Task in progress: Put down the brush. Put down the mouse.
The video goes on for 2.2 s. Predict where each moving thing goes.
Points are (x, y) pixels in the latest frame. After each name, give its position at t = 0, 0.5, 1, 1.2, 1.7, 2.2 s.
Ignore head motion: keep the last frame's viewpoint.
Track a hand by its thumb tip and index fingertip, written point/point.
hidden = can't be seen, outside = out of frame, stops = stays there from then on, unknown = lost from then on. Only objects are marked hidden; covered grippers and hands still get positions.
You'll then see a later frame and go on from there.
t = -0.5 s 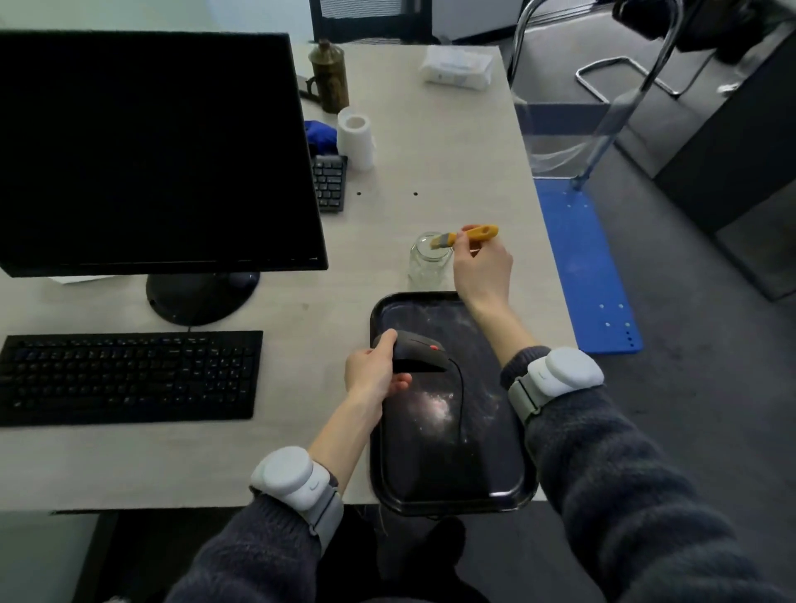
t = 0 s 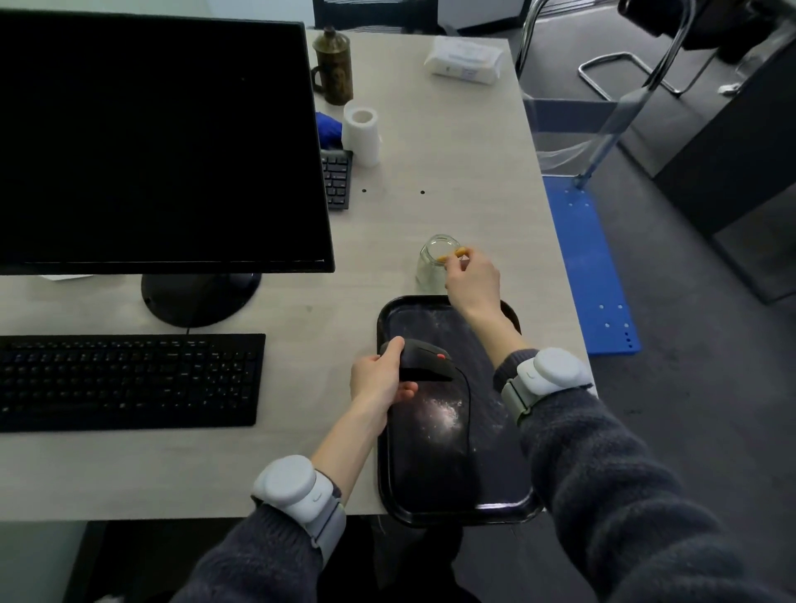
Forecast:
black wired mouse: (424, 359) (406, 379) (290, 452) (282, 445) (309, 409) (315, 400)
left hand: (400, 338)/(406, 360) (377, 361)/(389, 377) (248, 460)/(272, 455) (250, 474)/(262, 466) (327, 431)/(295, 415) (328, 423)/(304, 415)
right hand: (451, 256)/(448, 263) (442, 357)/(434, 361) (353, 426)/(331, 430) (319, 396)/(306, 401) (327, 364)/(321, 368) (335, 359)/(329, 362)

